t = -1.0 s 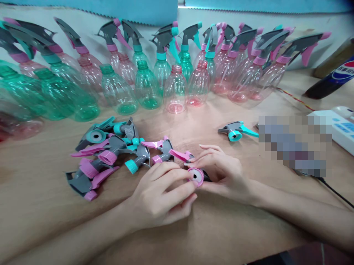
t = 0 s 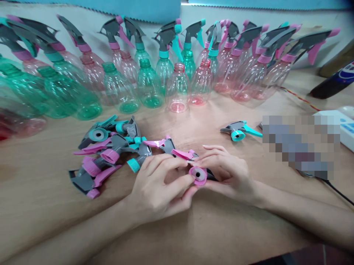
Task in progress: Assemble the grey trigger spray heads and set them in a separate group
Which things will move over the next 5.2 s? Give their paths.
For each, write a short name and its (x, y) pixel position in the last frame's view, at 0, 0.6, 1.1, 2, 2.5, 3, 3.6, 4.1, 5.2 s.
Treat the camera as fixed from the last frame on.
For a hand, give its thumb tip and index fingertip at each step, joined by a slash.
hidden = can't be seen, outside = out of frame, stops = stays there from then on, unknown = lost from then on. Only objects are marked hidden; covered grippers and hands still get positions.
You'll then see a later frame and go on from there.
grey spray head with pink trigger and collar: (200, 173) (200, 176) (200, 178) (199, 176) (200, 174) (199, 178) (200, 175) (184, 161) (110, 153)
left hand: (191, 185)/(194, 181) (193, 189)/(196, 176) (195, 196)/(197, 188) (193, 190)/(195, 187) (194, 189)/(194, 178) (194, 191)/(201, 182) (193, 188)/(196, 180) (161, 204)/(168, 202) (179, 189)/(189, 189)
right hand: (198, 185)/(197, 171) (197, 188)/(195, 175) (198, 192)/(196, 177) (197, 188)/(196, 172) (199, 185)/(198, 171) (197, 190)/(195, 174) (197, 188)/(196, 173) (179, 177)/(176, 162) (235, 145)/(231, 123)

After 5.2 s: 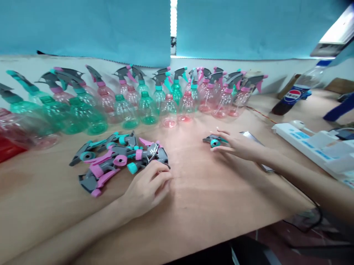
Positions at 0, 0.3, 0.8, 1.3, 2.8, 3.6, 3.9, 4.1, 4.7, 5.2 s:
grey spray head with teal trigger and collar: (215, 141) (203, 151) (195, 162) (181, 167) (175, 170) (175, 173) (176, 170) (173, 175) (174, 172) (174, 176)
left hand: (168, 180)/(175, 179) (190, 169)/(195, 165) (184, 164)/(191, 162) (168, 170)/(170, 169) (164, 171)/(169, 168) (165, 172)/(169, 174) (158, 170)/(163, 172) (156, 169)/(161, 171) (164, 177)/(169, 176) (166, 175)/(167, 173)
right hand: (214, 150)/(210, 135) (206, 168)/(200, 147) (196, 171)/(193, 162) (174, 178)/(170, 167) (172, 182)/(168, 167) (171, 186)/(168, 170) (172, 181)/(168, 166) (170, 189)/(166, 172) (171, 183)/(169, 169) (172, 187)/(169, 173)

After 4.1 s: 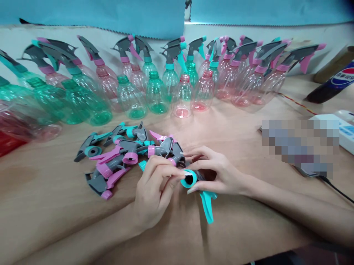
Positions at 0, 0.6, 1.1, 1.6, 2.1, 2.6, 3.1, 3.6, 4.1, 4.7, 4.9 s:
grey spray head with teal trigger and collar: (197, 181) (198, 178) (198, 183) (200, 184) (202, 183) (201, 183) (201, 182) (201, 183) (199, 181) (199, 189) (192, 191)
left hand: (175, 173)/(183, 176) (186, 182)/(194, 183) (187, 179)/(189, 179) (186, 183)/(189, 179) (189, 183)/(190, 180) (193, 200)/(200, 189) (194, 199)/(192, 187) (194, 201)/(197, 184) (189, 189)/(189, 178) (196, 196)/(187, 180) (187, 197)/(186, 178)
right hand: (192, 195)/(185, 173) (195, 190)/(190, 172) (195, 195)/(190, 176) (197, 198)/(191, 176) (197, 197)/(191, 176) (198, 196)/(193, 175) (199, 195)/(193, 174) (198, 195)/(192, 175) (197, 192)/(192, 172) (195, 206)/(187, 181) (198, 219)/(185, 178)

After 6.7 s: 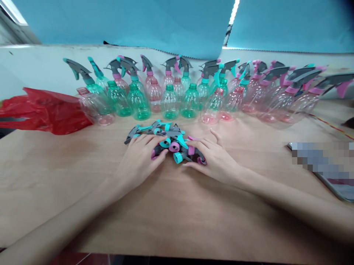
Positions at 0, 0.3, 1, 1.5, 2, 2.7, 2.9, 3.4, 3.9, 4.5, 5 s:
grey spray head with pink trigger and collar: (197, 156) (199, 157) (200, 157) (208, 162) (224, 167) (226, 166) (226, 167) (223, 170) stops
left hand: (166, 150)/(167, 139) (165, 151)/(165, 134) (157, 154)/(157, 145) (205, 182)/(199, 163) (227, 173)/(225, 167) (211, 170)/(223, 162) (211, 166)/(218, 162) (210, 162)/(215, 164) (206, 159)/(213, 162) (210, 164)/(211, 168) (212, 167)/(211, 170)
right hand: (187, 164)/(186, 145) (188, 168)/(188, 141) (189, 167)/(185, 145) (203, 190)/(213, 143) (222, 172)/(219, 158) (224, 165)/(222, 158) (219, 167)/(217, 156) (215, 173)/(215, 159) (215, 173)/(212, 160) (216, 173)/(213, 161) (216, 175)/(214, 162)

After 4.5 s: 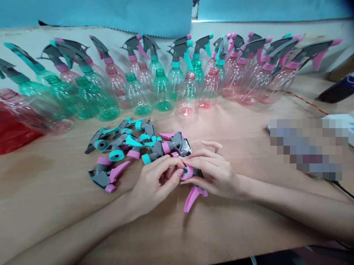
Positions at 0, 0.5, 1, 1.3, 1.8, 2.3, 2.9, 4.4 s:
left hand: (180, 170)/(182, 174) (182, 174)/(181, 177) (180, 172)/(182, 173) (170, 166)/(174, 165) (183, 180)/(191, 180) (179, 176)/(186, 176) (180, 174)/(184, 174) (182, 180)/(184, 176)
right hand: (186, 180)/(183, 166) (187, 182)/(184, 168) (187, 179)/(183, 167) (185, 185)/(185, 166) (188, 186)/(191, 166) stops

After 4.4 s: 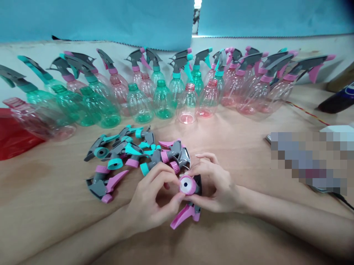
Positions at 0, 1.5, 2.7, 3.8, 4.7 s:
grey spray head with pink trigger and collar: (191, 188) (194, 180) (193, 182) (193, 185) (190, 189)
left hand: (180, 193)/(182, 188) (173, 187)/(187, 182) (178, 193)/(190, 186) (180, 200)/(193, 189) (186, 198)/(186, 183)
right hand: (188, 197)/(189, 180) (188, 188)/(193, 171) (189, 188)/(194, 175) (190, 190)/(194, 181) (188, 191)/(192, 181)

